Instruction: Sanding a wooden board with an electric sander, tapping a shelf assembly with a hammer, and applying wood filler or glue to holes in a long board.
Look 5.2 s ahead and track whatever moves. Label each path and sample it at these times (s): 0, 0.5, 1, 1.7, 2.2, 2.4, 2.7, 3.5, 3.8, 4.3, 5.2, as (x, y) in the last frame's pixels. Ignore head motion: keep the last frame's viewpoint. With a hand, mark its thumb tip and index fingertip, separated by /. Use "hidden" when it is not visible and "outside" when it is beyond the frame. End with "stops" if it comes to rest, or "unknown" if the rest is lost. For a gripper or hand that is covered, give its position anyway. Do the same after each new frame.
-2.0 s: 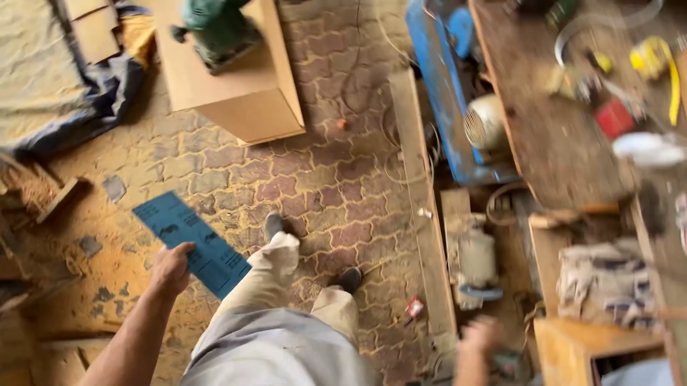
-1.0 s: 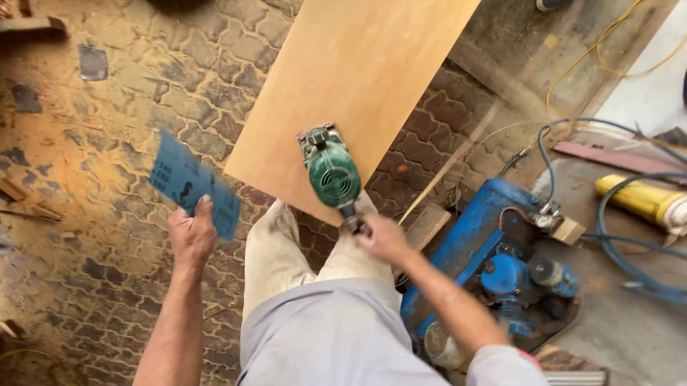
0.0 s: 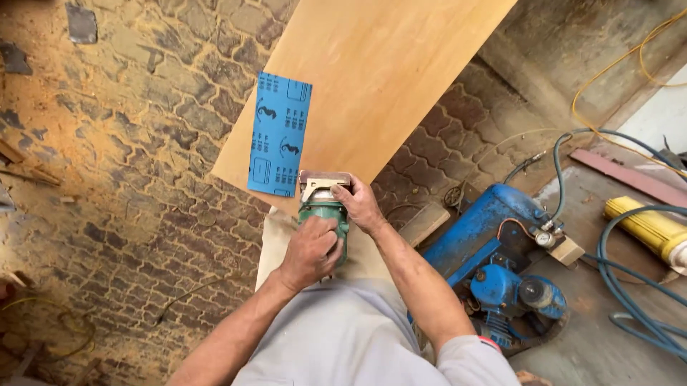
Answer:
green electric sander: (323, 217) (325, 250) (324, 248) (327, 251) (327, 251) (330, 248) (329, 251) stops
blue-backed sandpaper sheet: (280, 135) (280, 135) (280, 135) (280, 135) (277, 130) (277, 128) (281, 126) (284, 127) (261, 135) (334, 151) (356, 129)
worn maroon sandpaper sheet: (325, 176) (327, 210) (325, 207) (329, 172) (329, 172) (327, 168) (330, 173) (330, 170) (330, 170) (325, 167) (314, 163)
left hand: (338, 239)/(332, 234) (308, 226)/(305, 197) (310, 238)/(307, 212) (295, 232)/(282, 190) (276, 162)/(255, 152) (277, 172)/(257, 166) (302, 180)/(281, 166) (281, 164)/(258, 149) (279, 174)/(274, 158) (317, 199)/(326, 181) (315, 250)/(321, 212)
right hand: (338, 183)/(334, 172) (337, 220)/(334, 203) (344, 201)/(340, 197) (386, 156)/(392, 157) (358, 200)/(354, 198) (355, 212)/(351, 206) (355, 209)/(354, 204) (351, 176)/(351, 172) (360, 178)/(359, 172) (328, 190)/(333, 170) (348, 179)/(347, 173)

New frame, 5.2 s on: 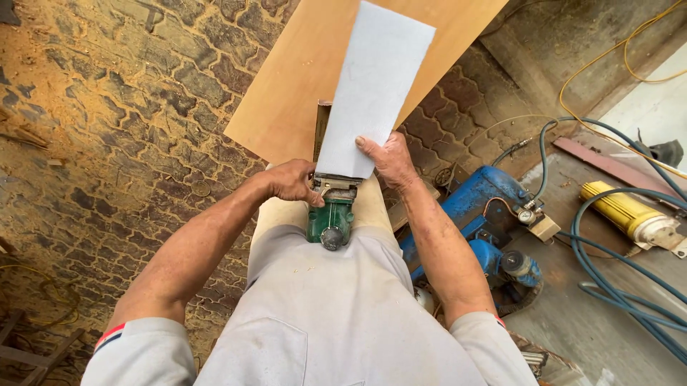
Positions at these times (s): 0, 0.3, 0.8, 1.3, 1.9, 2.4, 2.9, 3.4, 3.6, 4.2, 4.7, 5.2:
green electric sander: (332, 216) (331, 212) (332, 212) (332, 212) (328, 209) (322, 177) (307, 190) (306, 177) (309, 176) (307, 173) (307, 178) (309, 181)
blue-backed sandpaper sheet: (371, 91) (362, 96) (356, 110) (336, 124) (325, 131) (335, 127) (375, 167) (362, 123) (379, 127) (396, 115) (389, 123) (353, 157)
worn maroon sandpaper sheet: (322, 129) hidden hidden hidden (318, 135) (351, 170) (387, 208) (364, 165) (358, 164) (377, 151) hidden hidden
left hand: (322, 207)/(327, 175) (319, 201)/(322, 179) (319, 200)/(324, 176) (328, 200)/(319, 168) (328, 250)/(310, 229) (327, 228)/(319, 213) (291, 218)/(303, 220) (280, 193)/(306, 199) (279, 191)/(284, 224) (325, 174)/(325, 147) stops
right hand: (359, 140)/(357, 136) (349, 145)/(347, 143) (349, 151)/(349, 149) (349, 155)/(348, 155) (338, 183)/(335, 158) (328, 125)/(331, 113) (386, 164)/(397, 143) (352, 193)/(346, 179) (352, 188)/(351, 175) (368, 175)/(368, 166) (433, 106)/(445, 109) (364, 185)/(364, 176)

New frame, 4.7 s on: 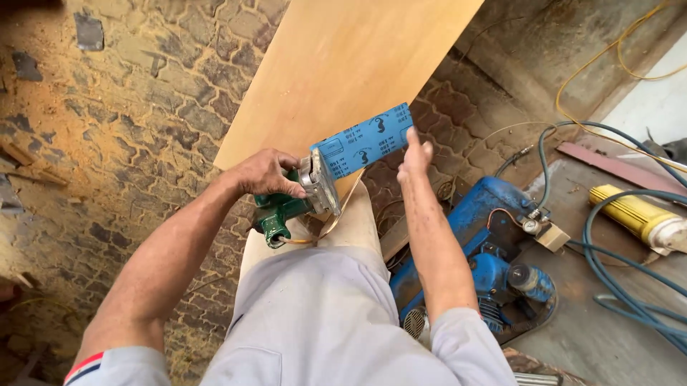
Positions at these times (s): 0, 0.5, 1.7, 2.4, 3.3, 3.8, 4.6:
green electric sander: (290, 200) (291, 202) (282, 207) (294, 182) (294, 182) (288, 192) (284, 195)
blue-backed sandpaper sheet: (363, 142) (329, 177) (336, 174) (354, 156) (351, 163) (330, 168) (313, 161)
left hand: (303, 198)/(305, 174) (303, 198)/(305, 173) (330, 179)/(333, 152) (352, 153)/(346, 153) (361, 154)/(365, 154) (314, 173)/(313, 159) (292, 190)/(302, 173)
right hand: (416, 122)/(431, 124) (346, 203)/(345, 195) (348, 183)/(349, 170) (371, 168)/(369, 158) (369, 164)/(371, 164) (340, 194)/(343, 192) (328, 188)/(329, 186)

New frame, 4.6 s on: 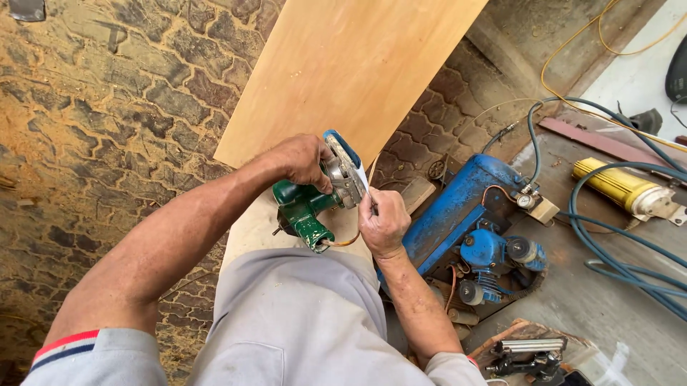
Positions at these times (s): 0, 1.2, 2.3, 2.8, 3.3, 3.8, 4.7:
right hand: (369, 189)/(373, 188) (357, 191)/(360, 182) (369, 182)/(368, 185) (354, 192)/(356, 188) (359, 187)/(360, 177) (361, 204)/(356, 176) (358, 197)/(357, 188)

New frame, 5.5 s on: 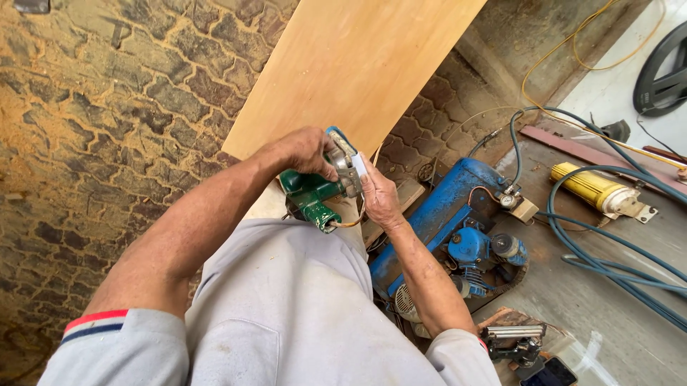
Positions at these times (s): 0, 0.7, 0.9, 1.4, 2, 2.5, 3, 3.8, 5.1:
blue-backed sandpaper sheet: (353, 158) (354, 162) (352, 159) (353, 156) (353, 168) (354, 173) (351, 163) (351, 165) (372, 167)
left hand: (333, 181)/(336, 164) (330, 179)/(327, 156) (331, 180)/(328, 154) (332, 179)/(333, 157) (337, 193)/(333, 171) (334, 196)/(330, 175) (329, 192)/(332, 175) (332, 195)/(330, 175) (325, 231)/(326, 233)
right hand: (362, 173)/(363, 153) (367, 184)/(362, 156) (362, 185)/(361, 158) (359, 170)/(355, 150) (356, 191)/(365, 159) (362, 183)/(354, 173) (358, 182)/(352, 159) (350, 199)/(364, 161) (375, 199)/(375, 167)

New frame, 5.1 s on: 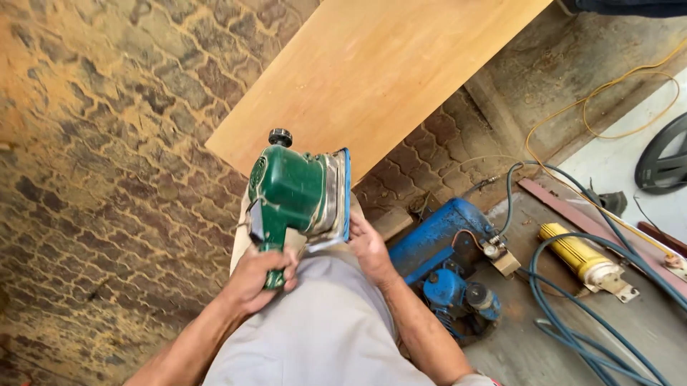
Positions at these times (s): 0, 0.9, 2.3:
green electric sander: (296, 196) (313, 197) (370, 146)
blue-backed sandpaper sheet: (346, 197) (337, 149) (350, 122)
left hand: (283, 254)/(285, 255) (291, 240)/(287, 229) (351, 198)/(347, 185)
right hand: (343, 230)/(352, 197) (355, 159)/(344, 153) (392, 109)/(401, 99)

